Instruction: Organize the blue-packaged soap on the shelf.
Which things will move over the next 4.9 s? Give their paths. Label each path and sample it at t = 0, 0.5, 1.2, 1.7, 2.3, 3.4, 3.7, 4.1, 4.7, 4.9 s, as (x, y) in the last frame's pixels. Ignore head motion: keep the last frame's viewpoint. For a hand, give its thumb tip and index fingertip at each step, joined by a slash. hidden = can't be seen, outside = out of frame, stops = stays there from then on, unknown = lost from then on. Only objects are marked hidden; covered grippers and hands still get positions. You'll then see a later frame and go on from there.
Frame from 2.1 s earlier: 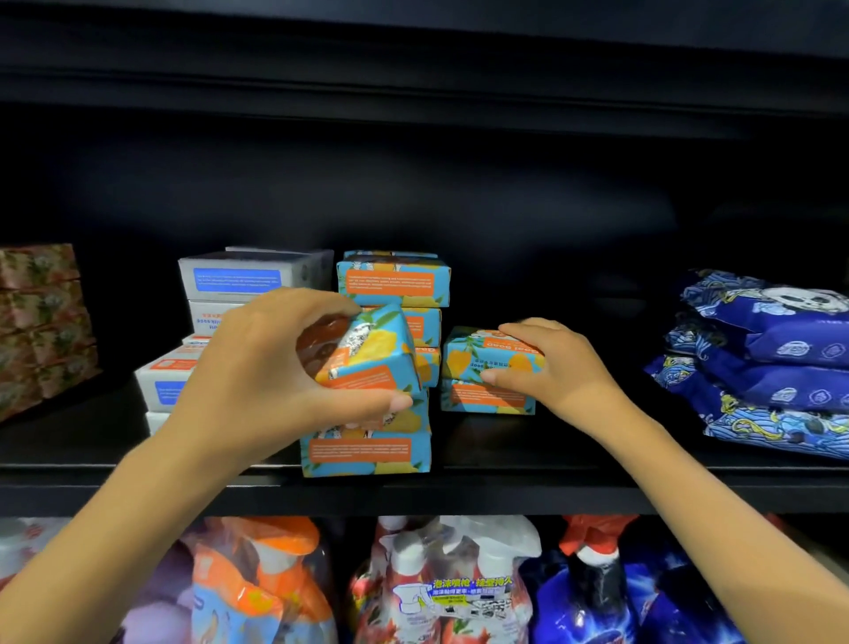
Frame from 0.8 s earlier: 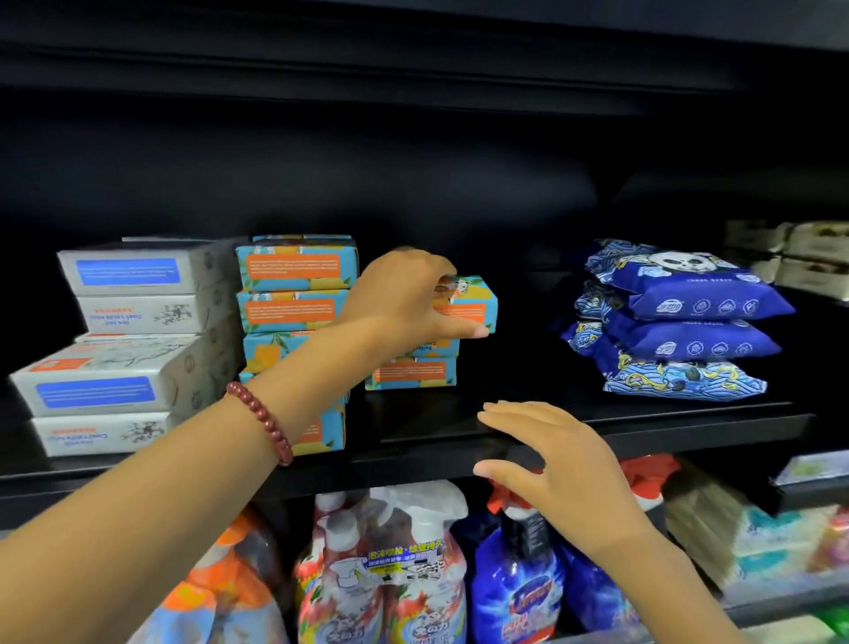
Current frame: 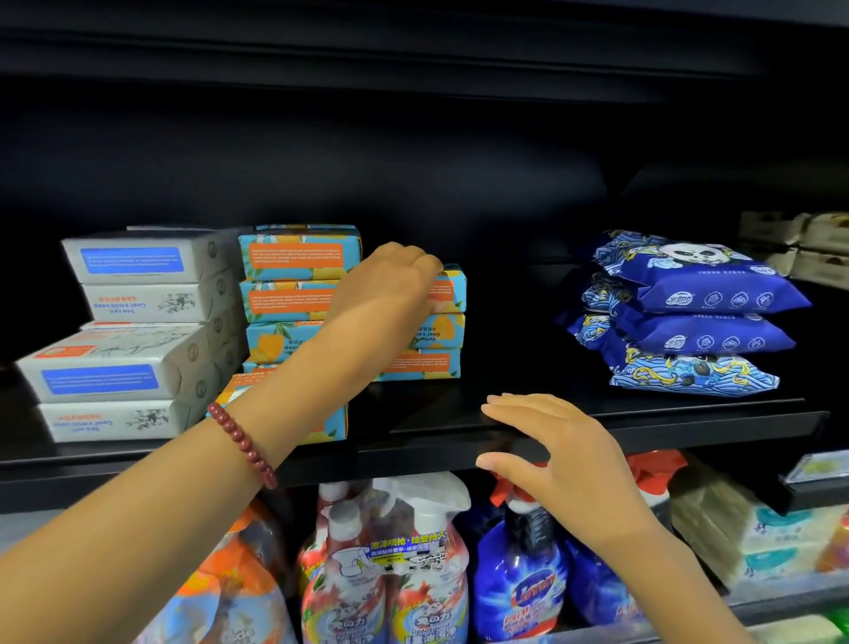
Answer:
blue and orange soap box: (446, 288) (402, 290) stops
blue and orange soap box: (312, 421) (312, 421) (312, 412) (424, 400) (470, 357) (408, 249) stops
blue and orange soap box: (300, 255) (300, 255) (300, 255) (314, 254) (316, 260) (348, 367) (415, 388) (445, 391) (437, 383) (436, 378)
left hand: (447, 289)/(441, 251) (276, 420)/(245, 388) (235, 466)/(209, 443) (339, 283)/(316, 194) (340, 297)/(317, 209) (366, 420)/(341, 327) (418, 442)/(396, 350) (456, 426)/(439, 360) (416, 405)/(409, 378) (416, 400)/(409, 374)
right hand: (474, 462)/(475, 400) (335, 417)/(345, 351) (273, 453)/(311, 362) (384, 446)/(416, 360) (436, 394)/(469, 321) (401, 262)/(419, 223) (477, 327)/(489, 301) (496, 449)/(496, 407) stops

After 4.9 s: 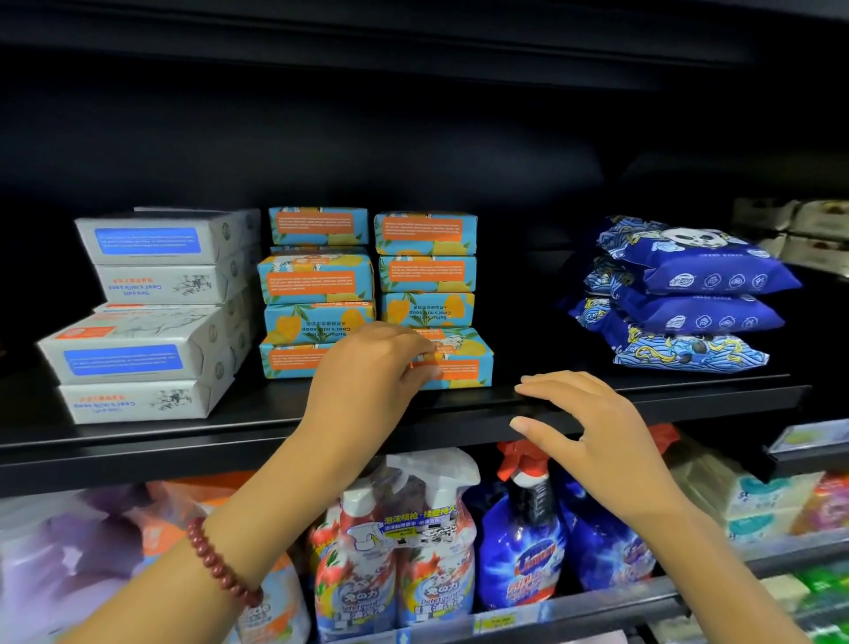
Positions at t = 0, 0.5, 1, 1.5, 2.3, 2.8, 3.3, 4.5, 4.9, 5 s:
blue and orange soap box: (448, 359) (419, 367) stops
blue and orange soap box: (316, 277) (316, 277) (306, 278) (299, 282) (469, 319) (460, 314) (422, 324) (434, 331) stops
blue and orange soap box: (318, 320) (318, 320) (318, 320) (318, 320) (338, 312) (343, 317) (333, 308) (446, 286) stops
left hand: (432, 379)/(424, 354) (403, 397)/(374, 372) (345, 440)/(311, 410) (339, 442)/(308, 417) (363, 332)/(347, 268) (366, 342)/(331, 281) (365, 336)/(320, 270) (442, 301)/(421, 260) (432, 302)/(412, 259) (413, 313)/(387, 267)
right hand: (514, 424)/(512, 388) (483, 378)/(484, 343) (295, 308)/(304, 244) (281, 313)/(294, 253) (442, 373)/(472, 280) (434, 364)/(460, 276) (409, 355)/(406, 285) (484, 426)/(493, 378) (481, 426)/(493, 378) (484, 405)/(494, 368)

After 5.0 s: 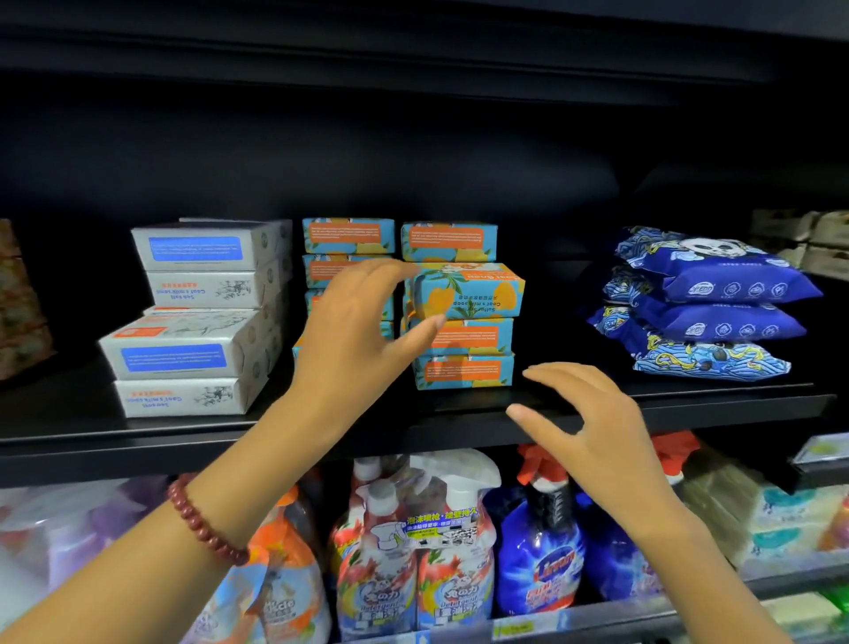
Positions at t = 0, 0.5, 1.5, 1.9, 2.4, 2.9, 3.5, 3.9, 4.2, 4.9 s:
blue and orange soap box: (468, 291) (450, 289) stops
blue and orange soap box: (320, 355) (319, 354) (306, 335) (415, 374) (463, 388) (486, 383) (471, 244) (458, 252) (457, 244) (457, 244)
blue and orange soap box: (349, 235) (349, 235) (349, 235) (349, 235) (362, 236) (362, 236) (349, 317) (366, 347) (413, 372) (494, 393)
left hand: (441, 318)/(416, 274) (340, 433)/(318, 418) (325, 443)/(308, 420) (325, 362)/(320, 337) (358, 254)/(347, 201) (347, 260)/(341, 221) (345, 345)/(318, 304) (372, 364)/(334, 325) (406, 383)/(375, 338) (493, 413)/(476, 378)
right hand: (508, 407)/(517, 372) (327, 367)/(325, 322) (283, 366)/(316, 283) (387, 420)/(408, 324) (437, 436)/(440, 337) (453, 434)/(469, 331) (445, 280)/(440, 212) (436, 264)/(428, 216) (464, 245)/(469, 197) (531, 434)/(528, 379)

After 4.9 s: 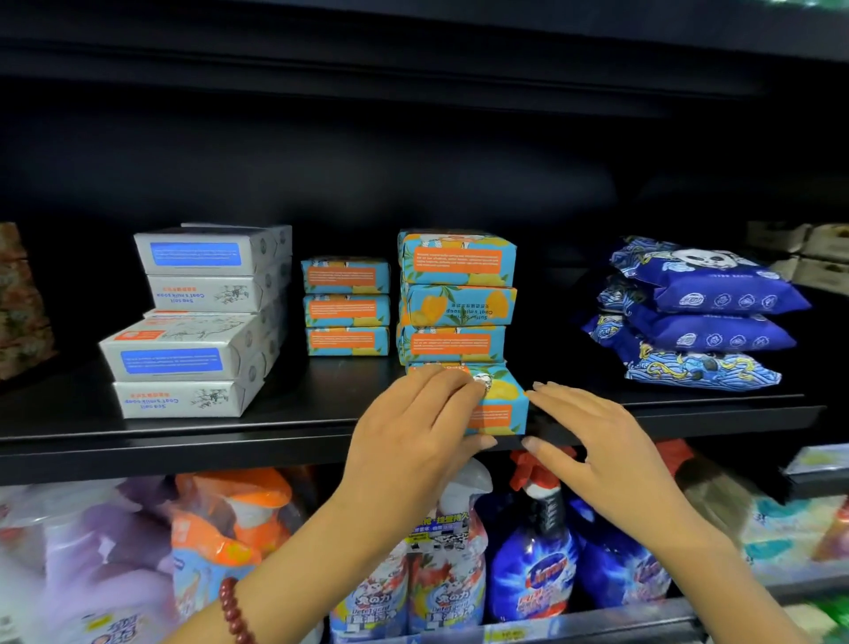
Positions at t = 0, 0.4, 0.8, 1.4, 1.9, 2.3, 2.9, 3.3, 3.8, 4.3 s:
blue and orange soap box: (484, 400) (482, 393) (471, 380) (448, 381) stops
blue and orange soap box: (346, 275) (346, 275) (346, 275) (346, 275) (324, 274) (317, 276) (422, 310) (487, 314) (496, 305) (432, 347)
blue and orange soap box: (346, 309) (346, 309) (346, 309) (346, 309) (346, 309) (346, 309) (346, 309) (363, 308) (357, 310) (341, 303)
left hand: (483, 419)/(467, 385) (475, 416)/(467, 383) (463, 411)/(459, 374) (434, 402)/(415, 349) (349, 446)/(325, 415) (351, 446)/(324, 419) (356, 406)/(336, 368) (357, 330)/(358, 284) (355, 323)/(344, 284) (348, 334)/(317, 292)
right hand: (522, 441)/(520, 386) (519, 441)/(520, 384) (520, 441)/(520, 384) (515, 393)/(523, 343) (328, 300)/(331, 263) (338, 289)/(336, 264) (418, 325)/(434, 281) (477, 336)/(496, 295) (492, 328)/(508, 287) (439, 366)/(449, 329)

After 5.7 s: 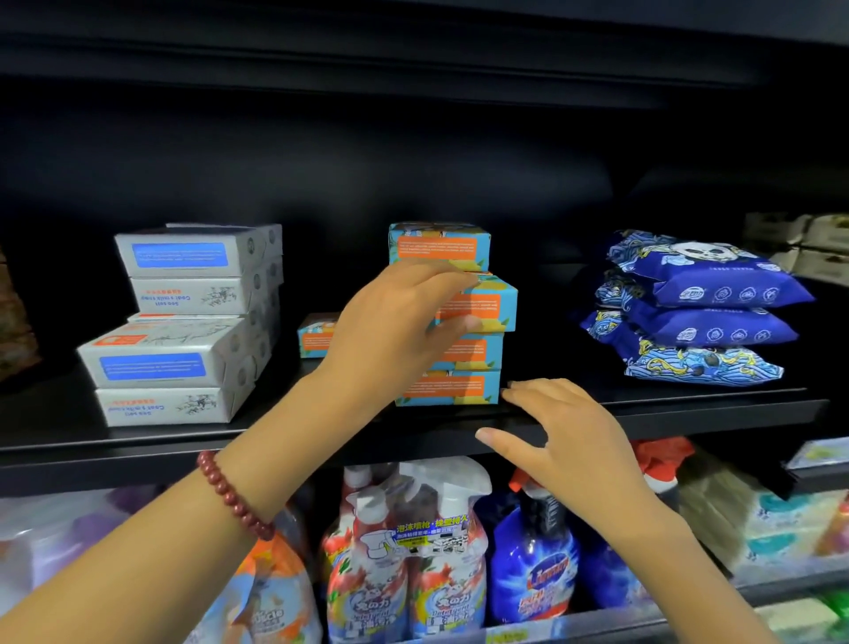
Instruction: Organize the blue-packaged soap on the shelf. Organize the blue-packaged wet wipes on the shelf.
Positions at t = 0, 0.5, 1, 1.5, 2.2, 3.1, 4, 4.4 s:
blue and orange soap box: (320, 336) (357, 337) (348, 362) (345, 371) (466, 261) (476, 259) (451, 260) (451, 260)
blue panda wet wipes pack: (716, 275) (716, 275) (716, 275) (716, 275) (716, 275) (716, 275) (644, 286) (622, 347)
left hand: (471, 313)/(466, 268) (361, 347)/(355, 313) (371, 379)/(346, 346) (384, 391)/(326, 325) (513, 274)/(467, 233) (501, 267)/(484, 221) (658, 399)/(603, 391) (697, 328)/(616, 382)
right hand: (477, 431)/(492, 380) (466, 436)/(476, 385) (473, 439)/(479, 386) (473, 439)/(477, 390) (469, 437)/(481, 390) (515, 402)/(527, 363) (703, 324)/(717, 264) (754, 329)/(713, 302)

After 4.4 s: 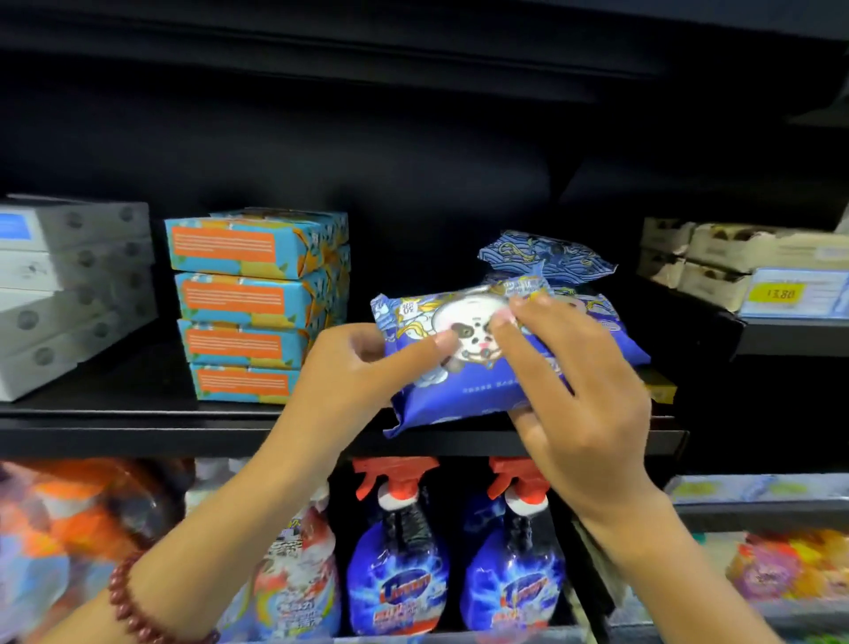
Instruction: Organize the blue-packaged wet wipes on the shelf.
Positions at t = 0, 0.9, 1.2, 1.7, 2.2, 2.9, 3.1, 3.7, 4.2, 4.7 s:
blue panda wet wipes pack: (471, 355) (491, 341) (476, 365) (442, 332) (418, 361) (377, 331) (368, 343) (370, 335) stops
blue panda wet wipes pack: (604, 329) (604, 329) (604, 329) (604, 329) (604, 329) (604, 329) (604, 329) (604, 329) (537, 330) (477, 359)
left hand: (454, 337)/(408, 392) (413, 351)/(417, 340) (443, 334)/(452, 387) (418, 364)/(415, 320) (388, 386)/(388, 332) (383, 438)/(367, 414) (381, 435)/(370, 412) (394, 438)/(373, 419) (425, 431)/(399, 416) (466, 340)/(455, 371)
right hand: (550, 343)/(512, 310) (513, 376)/(536, 315) (527, 376)/(523, 342) (502, 411)/(542, 262) (462, 385)/(454, 332) (445, 364)/(425, 335) (427, 403)/(424, 363) (427, 339)/(427, 313) (534, 387)/(548, 316) (515, 357)/(499, 334)

